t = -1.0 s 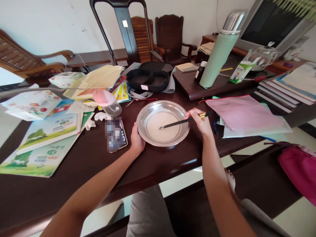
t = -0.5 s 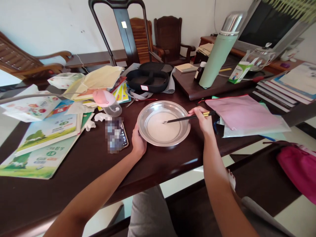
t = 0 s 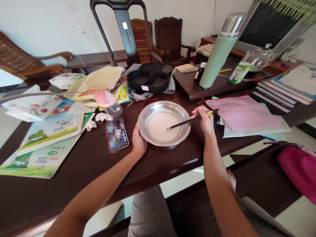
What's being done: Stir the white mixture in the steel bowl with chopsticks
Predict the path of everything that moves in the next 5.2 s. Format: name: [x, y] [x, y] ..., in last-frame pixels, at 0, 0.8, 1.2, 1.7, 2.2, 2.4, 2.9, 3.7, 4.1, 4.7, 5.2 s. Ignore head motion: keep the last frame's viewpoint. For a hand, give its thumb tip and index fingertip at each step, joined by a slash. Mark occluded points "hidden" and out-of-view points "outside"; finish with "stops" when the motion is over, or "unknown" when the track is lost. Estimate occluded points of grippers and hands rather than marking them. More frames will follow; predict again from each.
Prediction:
black chopsticks with gold bands: [193, 119] [189, 122] [186, 122] [188, 117] [195, 120] [185, 119] [195, 118] [194, 120] [191, 120] [187, 118] [193, 119]
right hand: [198, 105]/[192, 114] [193, 108]/[189, 117] [190, 110]/[187, 118] [194, 108]/[189, 115] [199, 105]/[193, 114] [189, 111]/[187, 118] [199, 105]/[193, 113] [198, 105]/[192, 114] [196, 107]/[190, 114] [191, 108]/[187, 114] [198, 104]/[192, 114]

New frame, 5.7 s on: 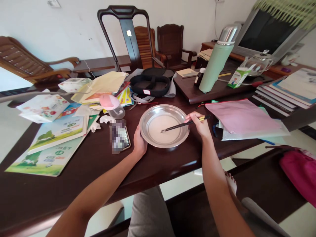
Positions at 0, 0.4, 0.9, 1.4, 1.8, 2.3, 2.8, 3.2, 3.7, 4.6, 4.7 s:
black chopsticks with gold bands: [186, 124] [186, 123] [191, 121] [189, 125] [187, 124] [189, 121] [193, 122] [191, 124] [186, 123] [193, 121] [190, 124]
right hand: [190, 113]/[187, 119] [190, 113]/[187, 118] [196, 109]/[191, 116] [193, 112]/[188, 118] [191, 113]/[187, 119] [193, 111]/[189, 117] [195, 110]/[191, 117] [195, 111]/[190, 118] [189, 113]/[187, 120] [196, 110]/[191, 116] [194, 111]/[189, 118]

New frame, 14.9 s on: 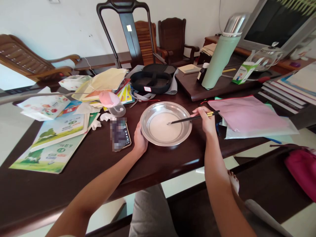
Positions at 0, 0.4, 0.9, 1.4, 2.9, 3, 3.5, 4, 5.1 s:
black chopsticks with gold bands: [194, 118] [194, 120] [188, 122] [191, 118] [194, 118] [192, 121] [188, 119] [195, 119] [196, 119]
right hand: [198, 106]/[193, 114] [198, 107]/[193, 115] [192, 110]/[190, 117] [196, 107]/[191, 114] [198, 106]/[193, 114] [196, 107]/[191, 115] [192, 109]/[189, 116] [198, 106]/[193, 115] [200, 105]/[195, 114]

